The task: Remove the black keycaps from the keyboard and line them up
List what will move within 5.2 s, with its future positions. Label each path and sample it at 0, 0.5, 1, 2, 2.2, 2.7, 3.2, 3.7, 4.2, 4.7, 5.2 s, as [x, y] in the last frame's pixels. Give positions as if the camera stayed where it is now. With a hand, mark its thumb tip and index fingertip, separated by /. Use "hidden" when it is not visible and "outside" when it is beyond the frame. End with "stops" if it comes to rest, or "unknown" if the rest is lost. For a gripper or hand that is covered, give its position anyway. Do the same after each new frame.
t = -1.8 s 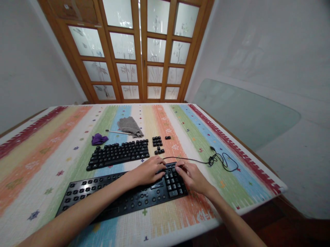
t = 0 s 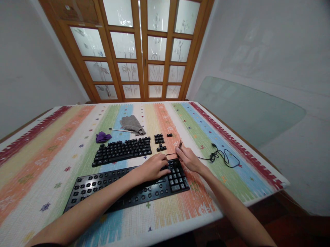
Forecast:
wire keycap puller: [179, 148] [184, 149] [188, 147] [190, 147] [190, 147] [191, 147] [190, 148] [193, 150] [189, 158] [186, 159] [189, 161]
black keycap: [174, 163] [174, 158] [175, 148] [172, 132] stops
left hand: [170, 173]/[168, 169] [179, 166]/[179, 156] [177, 152]/[176, 149] [173, 135]/[172, 135] [173, 135]/[173, 134] [173, 136]/[170, 135] [173, 136]/[170, 135] [170, 138]/[170, 136] [175, 170]/[176, 166] [174, 175]/[175, 168] [173, 175]/[175, 168]
right hand: [175, 148]/[178, 156] [185, 145]/[182, 151] [189, 143]/[186, 148] [191, 144]/[187, 151] [190, 144]/[187, 151] [191, 144]/[187, 150] [190, 144]/[187, 150] [193, 147]/[189, 154] [188, 157]/[187, 163] [185, 159]/[184, 164] [188, 159]/[186, 162]

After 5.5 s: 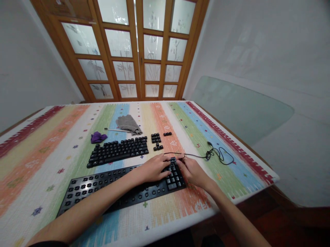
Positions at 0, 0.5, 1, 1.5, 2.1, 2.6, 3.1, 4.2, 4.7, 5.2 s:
wire keycap puller: [180, 158] [176, 147] [182, 147] [185, 146] [187, 147] [186, 147] [186, 147] [184, 148] [177, 162] [171, 168]
black keycap: [175, 163] [173, 162] [174, 156] [174, 151] [173, 132] stops
left hand: [170, 174]/[173, 167] [171, 175]/[169, 170] [179, 165]/[178, 155] [175, 154]/[175, 151] [174, 134]/[174, 133] [173, 133]/[173, 133] [173, 134]/[172, 133] [163, 152]/[163, 151] [159, 177]/[163, 169] [159, 180]/[163, 168]
right hand: [178, 161]/[176, 164] [173, 148]/[175, 154] [181, 144]/[179, 151] [185, 142]/[183, 148] [186, 143]/[184, 150] [185, 144]/[184, 152] [185, 144]/[183, 152] [184, 146]/[182, 153] [173, 163]/[174, 168] [168, 170]/[168, 173]

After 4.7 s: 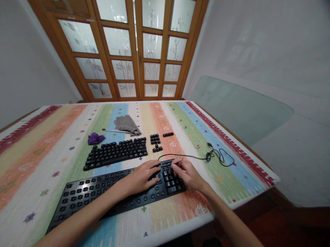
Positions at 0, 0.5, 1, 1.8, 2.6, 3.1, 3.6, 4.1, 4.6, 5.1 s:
wire keycap puller: [177, 164] [171, 170] [164, 156] [178, 156] [187, 159] [185, 160] [184, 161] [181, 162] [171, 167] [173, 154]
black keycap: [165, 174] [165, 174] [165, 172] [166, 169] [165, 137] stops
left hand: [159, 180]/[163, 172] [158, 183]/[162, 171] [159, 183]/[162, 173] [169, 172]/[167, 168] [165, 139]/[166, 140] [165, 139]/[165, 140] [165, 138]/[165, 138] [165, 157]/[165, 157] [163, 168]/[165, 165] [163, 169]/[166, 164]
right hand: [172, 165]/[173, 171] [168, 173]/[167, 175] [160, 157]/[162, 164] [174, 156]/[176, 165] [182, 159]/[182, 168] [181, 161]/[180, 169] [179, 162]/[178, 170] [176, 163]/[176, 170] [169, 168]/[168, 172] [170, 154]/[171, 162]

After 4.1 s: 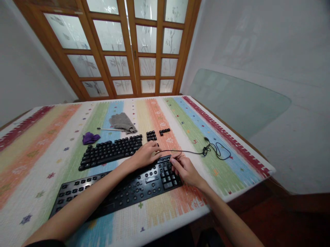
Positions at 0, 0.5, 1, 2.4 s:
wire keycap puller: [176, 158] [167, 164] [168, 150] [191, 145]
black keycap: [167, 174] [165, 171] [164, 169] [176, 146]
left hand: [161, 154]/[162, 154] [159, 164]/[161, 162] [159, 165]/[162, 161] [176, 149]/[174, 146]
right hand: [171, 159]/[171, 166] [164, 165]/[164, 168] [165, 151]/[167, 159] [194, 139]/[190, 145]

